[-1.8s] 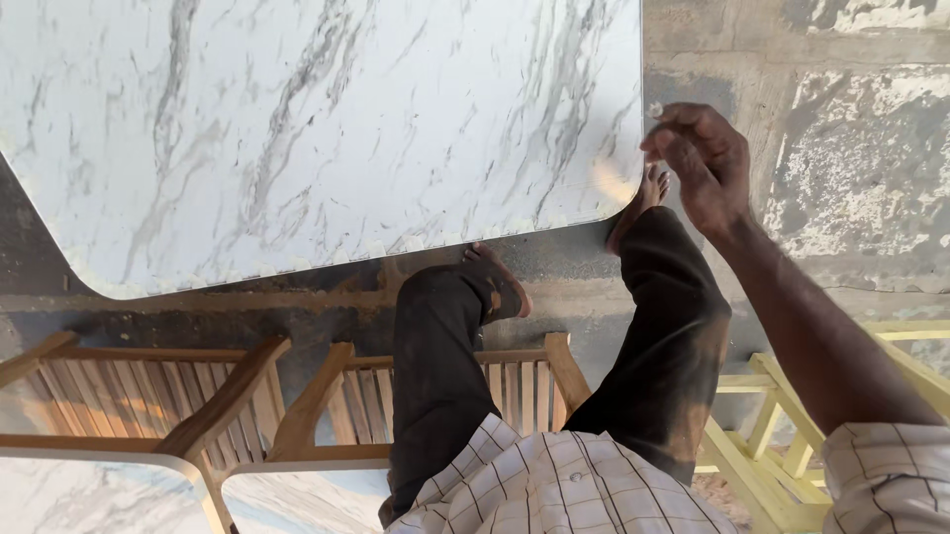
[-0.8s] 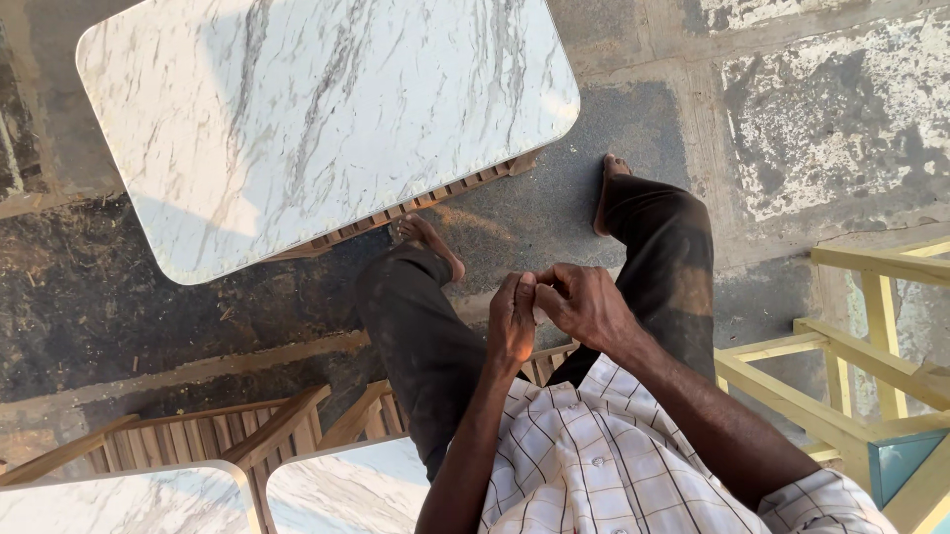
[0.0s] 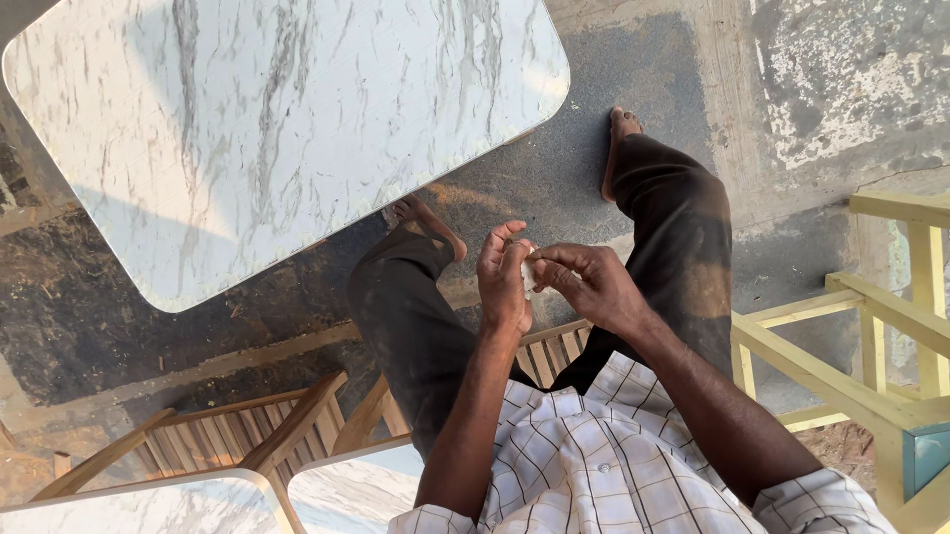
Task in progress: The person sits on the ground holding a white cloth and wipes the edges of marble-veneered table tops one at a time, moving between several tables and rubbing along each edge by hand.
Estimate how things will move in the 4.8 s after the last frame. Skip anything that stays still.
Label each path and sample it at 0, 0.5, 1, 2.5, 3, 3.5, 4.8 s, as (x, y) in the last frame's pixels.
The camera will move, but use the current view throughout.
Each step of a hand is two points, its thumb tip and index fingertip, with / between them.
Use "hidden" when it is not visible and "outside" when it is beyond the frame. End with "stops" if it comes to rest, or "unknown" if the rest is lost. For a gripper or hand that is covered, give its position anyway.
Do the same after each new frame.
white wad of cloth or putty: (527, 276) (522, 281) (521, 272) (482, 253) (533, 241) (540, 255) (537, 255)
left hand: (522, 245)/(521, 226) (517, 251)/(532, 255) (512, 241)/(526, 248) (463, 231)/(478, 229) (517, 215)/(536, 216) (529, 222)/(542, 246) (527, 220)/(537, 244)
right hand: (539, 272)/(528, 264) (569, 122)/(563, 109) (565, 88)/(561, 89) (532, 194)/(538, 196) (577, 137)/(576, 123) (562, 66)/(567, 55) (551, 61)/(573, 66)

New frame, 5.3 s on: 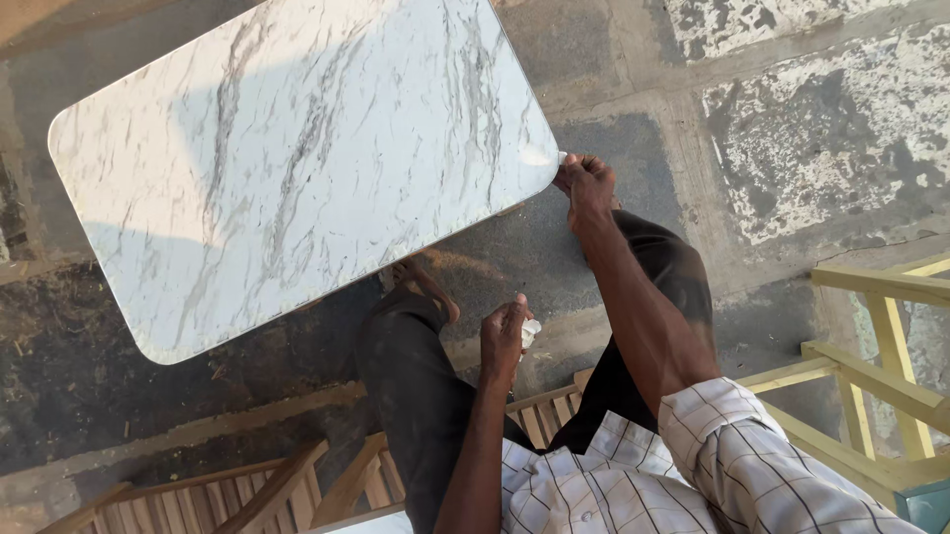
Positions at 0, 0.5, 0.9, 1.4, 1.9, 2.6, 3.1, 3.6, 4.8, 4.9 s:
white wad of cloth or putty: (528, 332) (533, 335) (520, 357) (515, 335) (508, 257) (493, 308) (498, 312) (496, 311) (506, 301) (507, 300)
small flat white scraper piece: (563, 157) (557, 157) (552, 166) (547, 178) (549, 157) (554, 122) hidden hidden hidden hidden
left hand: (519, 298)/(529, 322) (525, 302)/(534, 326) (514, 322)/(521, 347) (513, 303)/(509, 285) (469, 253)/(490, 243) (470, 264)/(499, 296) (482, 269)/(509, 303) (482, 269)/(506, 303) (501, 264)/(517, 278) (501, 263)/(517, 277)
right hand: (566, 140)/(563, 148) (554, 145)/(552, 153) (550, 152)/(544, 155) (551, 167)/(547, 173) (515, 273)/(518, 249) (545, 122)/(548, 111) (547, 83)/(542, 79) (558, 94)/(557, 101) (565, 138)/(570, 141) (571, 134)/(571, 138)

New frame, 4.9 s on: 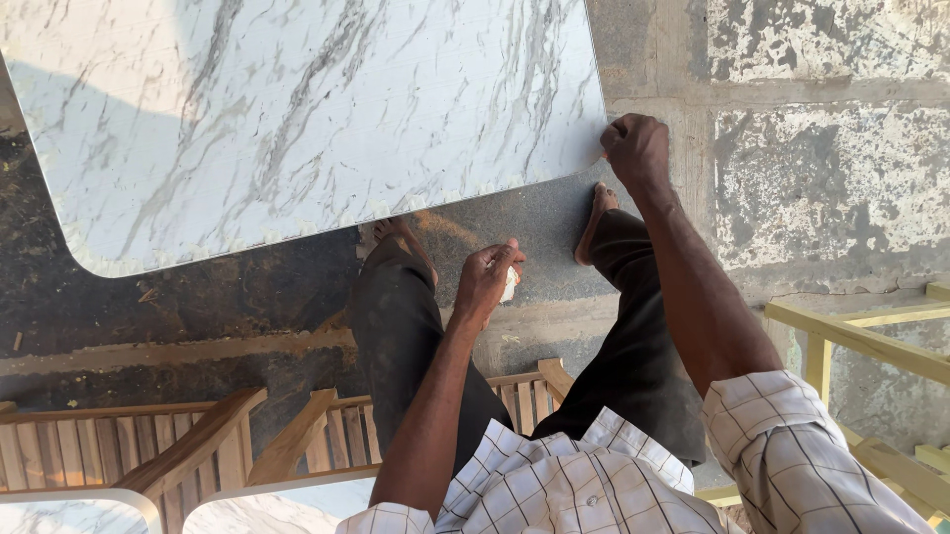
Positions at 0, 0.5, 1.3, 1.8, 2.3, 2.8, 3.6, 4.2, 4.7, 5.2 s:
white wad of cloth or putty: (509, 283) (506, 283) (509, 276) (492, 268) (508, 262) stops
left hand: (513, 244)/(522, 261) (510, 244)/(520, 260) (495, 232)/(515, 246) (442, 228)/(492, 252) (468, 216)/(512, 248) (473, 213)/(516, 248) stops
right hand: (611, 128)/(608, 132) (609, 126)/(610, 138) (518, 259)/(515, 252) (598, 171)/(601, 160) (608, 147)/(602, 142) (609, 140)/(609, 144) (603, 150)/(602, 150) (601, 149)/(592, 146) (607, 151)/(593, 146) (590, 149)/(591, 148)

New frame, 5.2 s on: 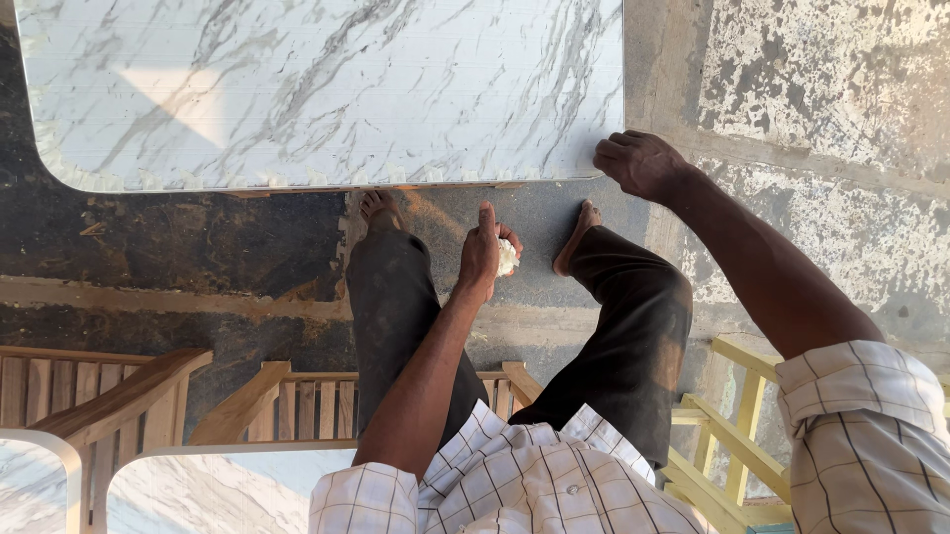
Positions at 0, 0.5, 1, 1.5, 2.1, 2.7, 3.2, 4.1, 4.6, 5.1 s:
white wad of cloth or putty: (506, 257) (507, 259) (505, 257) (510, 257) (506, 264) (489, 276) (466, 289) (474, 293) (491, 278) (497, 249)
small flat white scraper piece: hidden hidden hidden (614, 157) (603, 172) (592, 185) hidden hidden (556, 204) hidden
left hand: (482, 205)/(512, 249) (481, 205)/(512, 250) (484, 207)/(512, 248) (489, 207)/(515, 250) (489, 213)/(513, 256) (477, 223)/(496, 267) (461, 236)/(474, 277) (473, 235)/(485, 279) (494, 225)/(508, 234) (437, 217)/(480, 223)
right hand: (599, 166)/(600, 166) (617, 161)/(611, 159) (615, 159)/(618, 156) (613, 173)/(610, 155) (615, 193)/(613, 183) (602, 170)/(594, 181) (575, 170)/(574, 182) (591, 161)/(585, 155) (567, 198)/(569, 194) (502, 276)/(517, 239)

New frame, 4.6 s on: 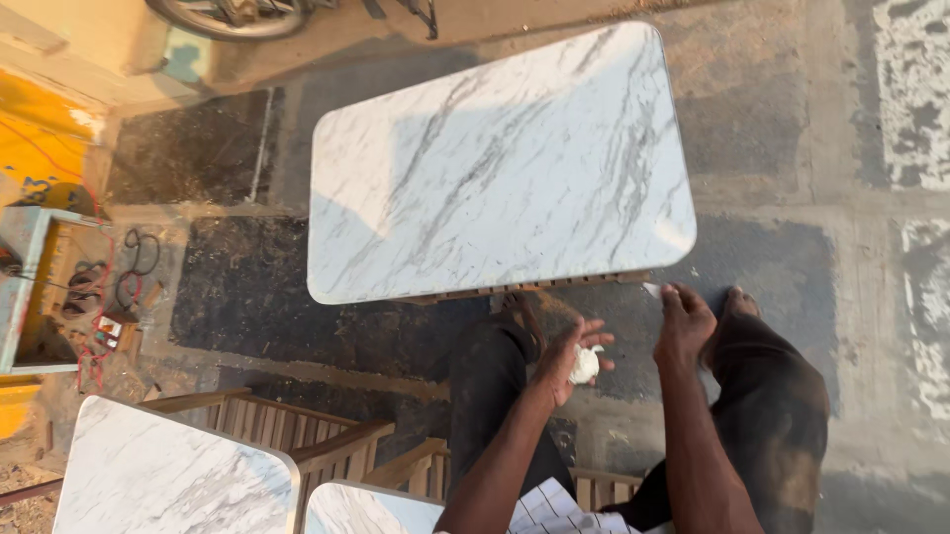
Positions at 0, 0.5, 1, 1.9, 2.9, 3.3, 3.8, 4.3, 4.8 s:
white wad of cloth or putty: (585, 365) (583, 336) (597, 365) (607, 374) (574, 382) (605, 419) stops
small flat white scraper piece: (652, 289) hidden hidden hidden hidden (667, 260) (675, 257) (676, 247) (677, 238)
left hand: (577, 313)/(605, 323) (527, 309)/(576, 313) (525, 298)/(581, 285) (537, 310)/(614, 328) (556, 345)/(580, 353) (583, 368)/(616, 395) (583, 367)/(614, 393) (584, 367)/(613, 391) (594, 369)/(618, 392)
right hand: (661, 282)/(666, 278) (575, 359)/(595, 325) (596, 371)/(601, 336) (625, 394)/(620, 388) (611, 384)/(620, 370) (667, 274)/(659, 253) (670, 265)/(669, 255) (675, 260)/(680, 251) (685, 256)/(677, 254)

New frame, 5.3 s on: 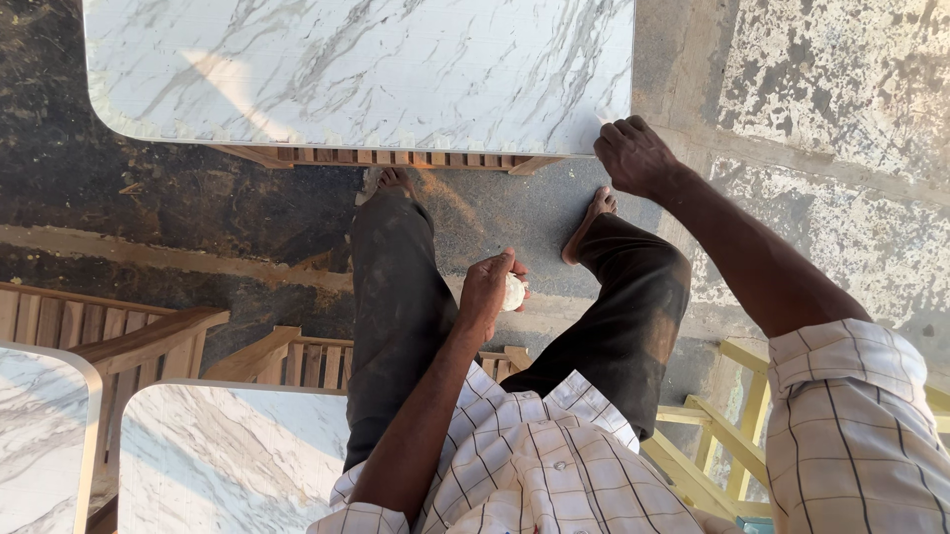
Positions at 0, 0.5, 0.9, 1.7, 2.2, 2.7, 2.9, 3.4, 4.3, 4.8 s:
white wad of cloth or putty: (512, 292) (511, 298) (504, 302) (490, 315) (488, 318) (487, 321) (484, 322) (481, 321) (459, 304) (455, 318)
small flat white scraper piece: (603, 122) hidden hidden hidden hidden (582, 178) (585, 176) (587, 194) hidden hidden
left hand: (509, 250)/(523, 271) (510, 258)/(521, 278) (506, 263)/(516, 283) (493, 278)/(502, 298) (492, 281)/(499, 300) (490, 284)/(498, 302) (487, 285)/(494, 303) (486, 283)/(491, 300) (448, 256)/(459, 281) (451, 274)/(459, 300)
right hand: (608, 150)/(604, 149) (621, 155)/(605, 171) (592, 148)/(587, 160) (605, 155)/(589, 159) (588, 166)/(583, 173) (581, 166)/(579, 171) (581, 165)/(582, 167) (590, 188)/(589, 187) (603, 173)/(582, 165) (582, 159)/(578, 145)

